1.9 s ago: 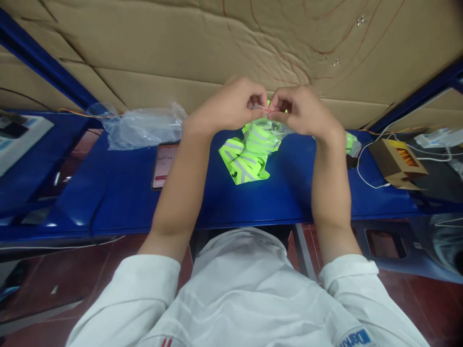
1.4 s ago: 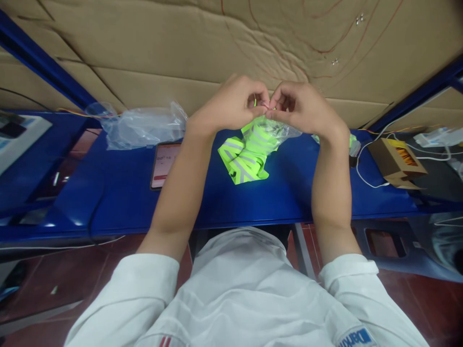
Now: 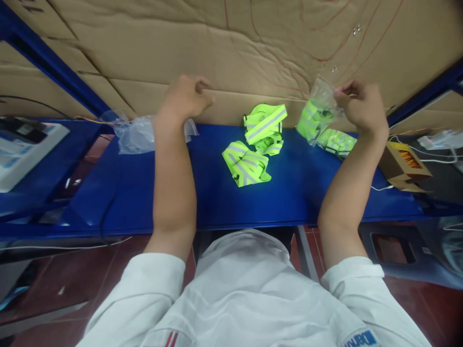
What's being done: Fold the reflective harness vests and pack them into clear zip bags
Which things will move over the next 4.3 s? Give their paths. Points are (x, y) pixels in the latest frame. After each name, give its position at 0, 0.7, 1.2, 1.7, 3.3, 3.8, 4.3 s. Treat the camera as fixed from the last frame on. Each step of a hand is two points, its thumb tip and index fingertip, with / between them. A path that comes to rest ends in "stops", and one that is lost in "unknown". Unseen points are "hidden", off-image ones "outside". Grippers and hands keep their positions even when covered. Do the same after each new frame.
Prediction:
clear zip bag packed with a neon vest: (316, 114) (343, 128) stops
empty clear zip bag: (150, 132) (194, 122) (250, 110) (281, 109) (173, 124) stops
neon reflective harness vest with black buckle: (265, 122) (265, 122) (265, 122) (265, 122) (262, 116) (260, 93) (266, 80)
right hand: (335, 96)/(332, 96) (333, 110)/(334, 107) (261, 119)/(261, 101) (274, 104)/(269, 91) (265, 115)/(269, 78) (259, 136)/(255, 103) (304, 91)/(297, 86)

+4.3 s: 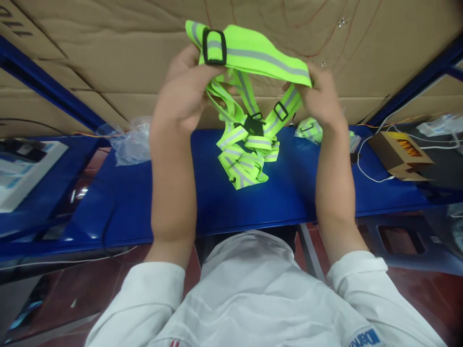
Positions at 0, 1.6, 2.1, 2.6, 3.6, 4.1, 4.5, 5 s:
neon reflective harness vest with black buckle: (250, 82) (248, 128) (241, 129) (228, 142) (249, 146) (256, 112) (280, 70) (278, 90)
left hand: (227, 66)/(225, 56) (243, 83)/(237, 77) (225, 77)/(223, 84) (270, 151)/(286, 150) (261, 138)/(260, 134) (257, 103)/(256, 78) (226, 104)/(220, 80) (273, 85)/(273, 31)
right hand: (292, 89)/(284, 84) (262, 134)/(256, 130) (273, 147)/(258, 140) unknown

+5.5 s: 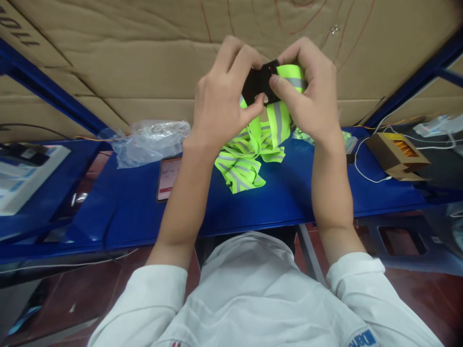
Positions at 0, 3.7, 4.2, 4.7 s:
neon reflective harness vest with black buckle: (269, 111) hidden (262, 160) (262, 157)

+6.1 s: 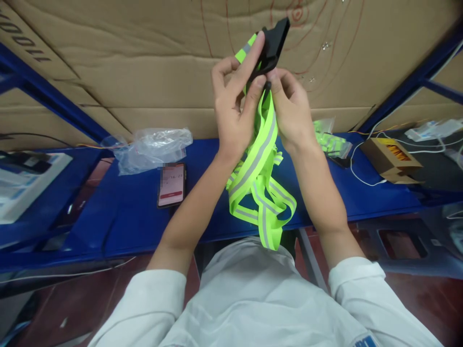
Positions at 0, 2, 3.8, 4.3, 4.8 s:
neon reflective harness vest with black buckle: (262, 154) (267, 143) (282, 122) (270, 117) (260, 112)
left hand: (258, 95)/(254, 40) (191, 35)/outside (283, 112)/(284, 70) (277, 134)/(279, 48) (263, 60)/(258, 83)
right hand: (267, 65)/(259, 80) (330, 28)/(321, 41) (319, 48)/(298, 48) unknown

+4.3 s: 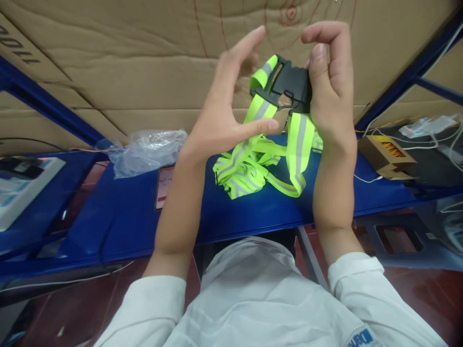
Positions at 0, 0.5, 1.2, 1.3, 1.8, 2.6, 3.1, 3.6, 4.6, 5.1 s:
neon reflective harness vest with black buckle: (268, 117) (257, 112) (260, 117) (261, 118) (256, 129) (264, 129) (255, 130) (260, 126) (263, 119) (271, 113)
left hand: (275, 134)/(274, 48) (259, 60)/(254, 84) (270, 74)/(267, 100) (269, 79)/(267, 100) (266, 118)/(260, 97) (276, 156)/(276, 141) (268, 151)/(269, 134) (272, 133)/(272, 120) unknown

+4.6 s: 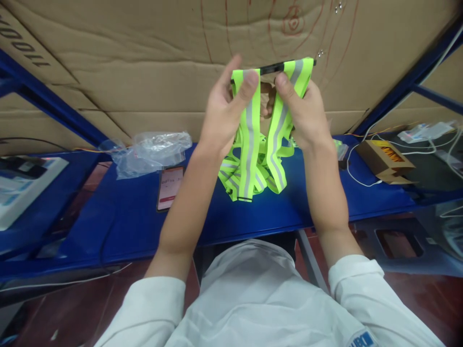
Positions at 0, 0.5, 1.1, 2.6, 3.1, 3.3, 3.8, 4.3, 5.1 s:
neon reflective harness vest with black buckle: (266, 123) (275, 117) (271, 116) (268, 118) (265, 129) (260, 130) (268, 129) (265, 123) (259, 122)
right hand: (270, 70)/(269, 87) (284, 73)/(277, 87) (276, 89)/(269, 94) (273, 84)/(286, 118) (271, 98)/(267, 110) (264, 105)/(267, 99) (283, 99)/(268, 90) (262, 89)/(264, 103) (257, 96)/(263, 85)

